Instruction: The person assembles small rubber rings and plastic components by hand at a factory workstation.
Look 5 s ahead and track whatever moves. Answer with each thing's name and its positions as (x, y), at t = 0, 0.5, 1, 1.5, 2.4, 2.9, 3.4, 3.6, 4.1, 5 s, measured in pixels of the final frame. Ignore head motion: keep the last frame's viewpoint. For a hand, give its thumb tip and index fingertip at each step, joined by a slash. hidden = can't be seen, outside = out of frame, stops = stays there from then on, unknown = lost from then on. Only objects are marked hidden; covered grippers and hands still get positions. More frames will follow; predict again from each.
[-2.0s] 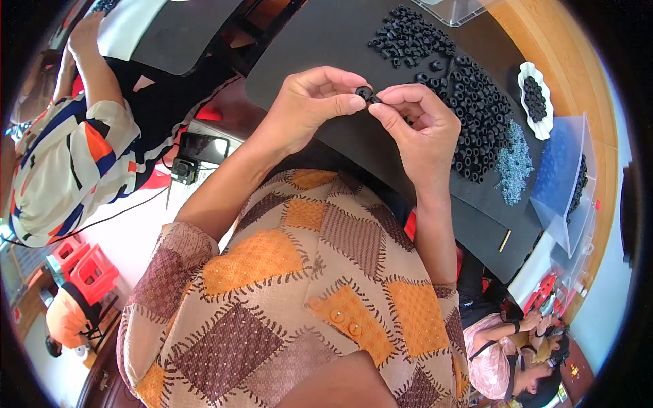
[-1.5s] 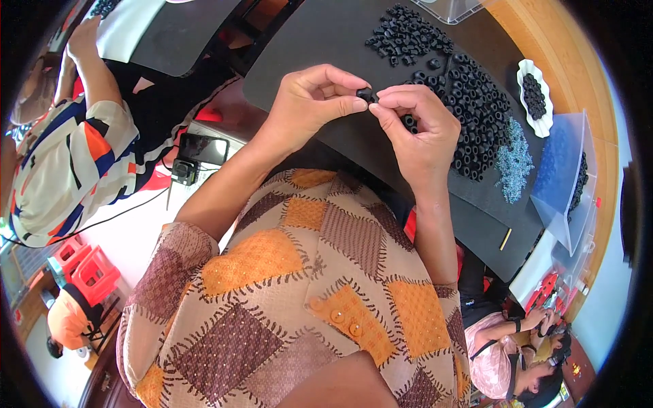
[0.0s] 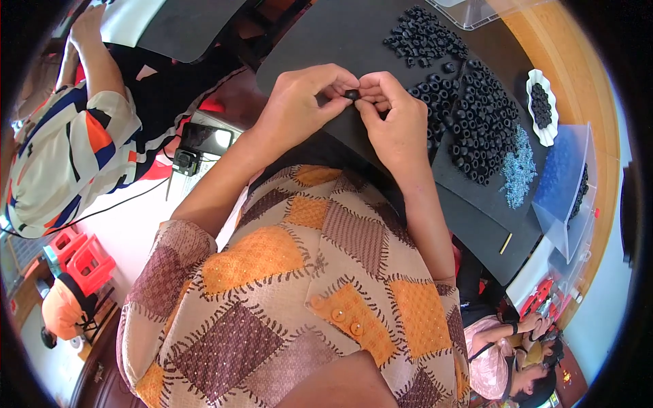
black rubber ring: (351, 94) (354, 91) (356, 97) (345, 93) hidden hidden (364, 96) (372, 79) (403, 111) (551, 163)
left hand: (346, 100)/(353, 82) (351, 97)/(352, 83) (351, 104)/(355, 91) (348, 102)/(351, 88) (352, 105)/(353, 92) (352, 101)/(353, 91) (357, 101)/(353, 87) (369, 91)/(365, 90) (387, 102)/(391, 111) (382, 91)/(387, 95)
right hand: (360, 99)/(366, 85) (357, 96)/(365, 90) (396, 59)/(389, 79) (366, 65)/(375, 101) (358, 76)/(374, 104) (367, 66)/(383, 99) (438, 59)/(439, 93) (385, 106)/(401, 64) (389, 124)/(397, 97) (539, 160)/(552, 154)

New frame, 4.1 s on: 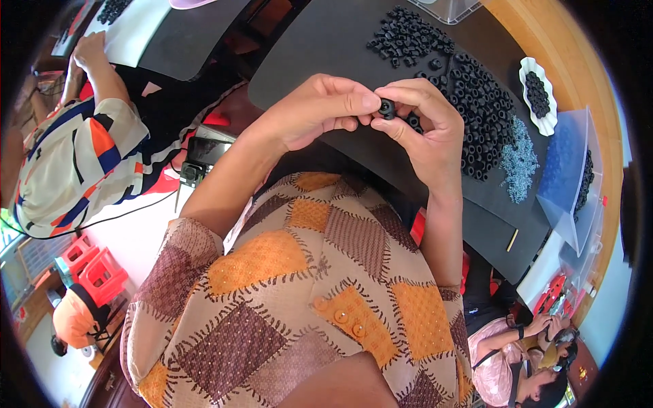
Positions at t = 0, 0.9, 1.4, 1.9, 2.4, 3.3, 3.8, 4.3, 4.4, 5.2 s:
black rubber ring: (387, 107) (549, 147) hidden hidden hidden hidden hidden hidden hidden hidden
black rubber ring: hidden hidden hidden (441, 64) (421, 117) (367, 100) (366, 97) (391, 105) (398, 105) (399, 113)
tiny translucent blue plastic piece: hidden hidden hidden hidden hidden hidden hidden hidden (440, 130) (412, 116)
left hand: (370, 99)/(377, 109) (368, 91)/(375, 95) (355, 68)/(352, 93) (360, 72)/(361, 98) (403, 104)/(405, 102) (365, 109)/(371, 93) (363, 104)/(369, 90) (379, 112)/(393, 90) (387, 112)/(400, 95) (390, 123)/(398, 101)
right hand: (375, 122)/(379, 93) (536, 146)/(549, 138) (568, 148)/(580, 142) (438, 65)/(445, 58) (425, 129)/(435, 116) (500, 183)/(504, 185) (500, 142)/(502, 141) (479, 136)/(486, 130) (442, 137)/(450, 130) (416, 123)/(424, 121)

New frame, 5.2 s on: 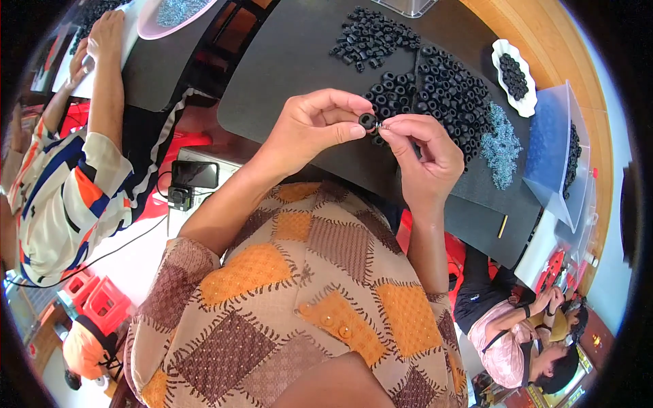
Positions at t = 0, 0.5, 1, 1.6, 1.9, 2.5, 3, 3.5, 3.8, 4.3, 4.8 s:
black rubber ring: (367, 121) (357, 121) (333, 96) (335, 97) (344, 98) (357, 111) (359, 114) (357, 115) (354, 117) (309, 99) (306, 107)
tiny translucent blue plastic piece: (380, 124) (362, 119) (334, 96) (337, 96) (346, 97) (360, 111) hidden hidden hidden hidden hidden
small black plastic insert: hidden hidden hidden (396, 60) (395, 101) (376, 120) (373, 122) (366, 122) (364, 121) (318, 103) hidden
left hand: (359, 133)/(365, 110) (351, 131)/(354, 113) (316, 98)/(329, 83) (318, 101)/(332, 85) (330, 106)/(341, 86) (344, 121)/(351, 98) (350, 128)/(353, 104) (352, 128)/(353, 109) (346, 129)/(352, 111) (306, 111)/(308, 92) (301, 114)/(305, 97)
right hand: (385, 131)/(392, 127) (368, 126)/(370, 119) (396, 67)/(391, 55) (400, 70)/(394, 59) (394, 106)/(390, 93) (378, 129)/(379, 117) (375, 129)/(383, 121) (371, 126)/(375, 121) (365, 127)/(372, 118) (321, 111)/(326, 96) (314, 112)/(318, 99)

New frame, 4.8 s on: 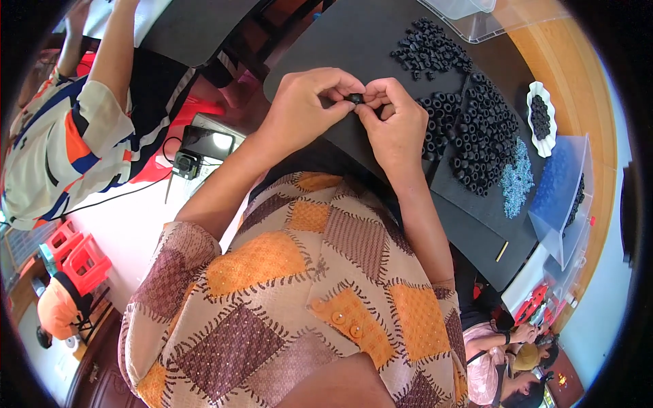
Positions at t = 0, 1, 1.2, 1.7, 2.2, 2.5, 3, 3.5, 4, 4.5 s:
black rubber ring: (355, 99) (367, 108) (366, 106) (363, 102) (360, 97) (357, 94) (407, 134) (526, 200) (594, 234) hidden
left hand: (348, 104)/(356, 88) (361, 113)/(362, 101) (360, 112)/(359, 101) (358, 112)/(360, 100) (357, 111)/(357, 100) (357, 107)/(354, 99) (397, 122)/(401, 130) (373, 94)/(384, 84) (360, 88)/(373, 78) (358, 83)/(371, 75)
right hand: (361, 106)/(369, 94) (394, 35)/(388, 64) (379, 30)/(376, 68) (377, 35)/(380, 72) (367, 34)/(374, 68) (422, 56)/(422, 80) (399, 144)/(410, 119) (519, 199)/(525, 190) (590, 235)/(596, 228) (521, 193)/(526, 191)

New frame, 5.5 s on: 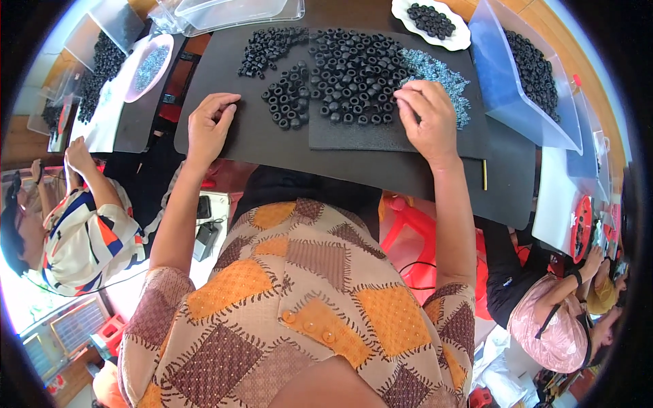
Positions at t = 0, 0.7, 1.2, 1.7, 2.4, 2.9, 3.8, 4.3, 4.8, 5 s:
black rubber ring: hidden hidden hidden hidden (261, 133) (267, 136) (248, 117) (238, 121) (229, 112) (230, 112)
tiny translucent blue plastic piece: hidden hidden hidden hidden hidden hidden (250, 117) (239, 114) (231, 111) (231, 111)
left hand: (231, 107)/(237, 98) (239, 114)/(243, 101) (244, 117)/(250, 104) (243, 117)/(248, 105) (264, 140)/(271, 125) (265, 143)/(269, 128) (236, 123)/(249, 105) (230, 129)/(238, 114) (220, 118)/(228, 102) (221, 119)/(228, 102)
right hand: (402, 102)/(401, 97) (407, 104)/(406, 96) (384, 115)/(387, 105) (387, 101)/(391, 95) (403, 121)/(406, 115) (418, 106)/(423, 102) (259, 119)/(253, 112) (240, 122)/(235, 113) (281, 65)/(280, 60) (285, 68)/(284, 64)

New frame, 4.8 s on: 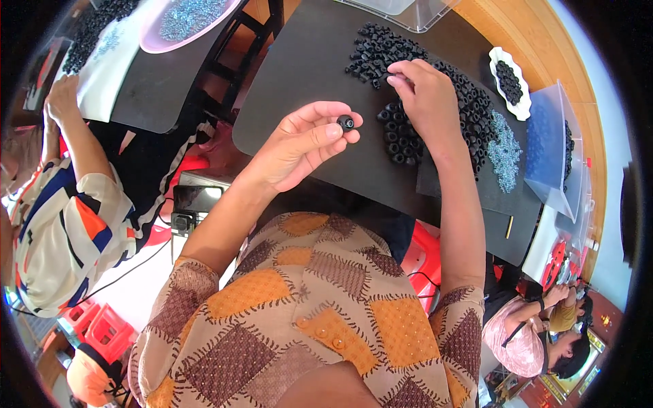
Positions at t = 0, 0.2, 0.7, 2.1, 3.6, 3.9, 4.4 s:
black rubber ring: (345, 123) (346, 124) (356, 131) (331, 137) (326, 140) hidden hidden
tiny translucent blue plastic piece: (348, 123) (349, 124) (359, 131) hidden hidden hidden hidden
small black plastic insert: hidden (392, 81) (396, 134) (341, 142) hidden hidden hidden
left hand: (331, 127)/(344, 108) (331, 129)/(344, 109) (342, 137)/(353, 117) (327, 148)/(332, 131) (321, 150)/(321, 134) stops
right hand: (395, 79)/(394, 73) (393, 82)/(393, 77) (393, 139)/(400, 131) (341, 149)/(350, 144) (355, 101)/(353, 115) (326, 75)/(330, 109) (310, 80)/(318, 111)

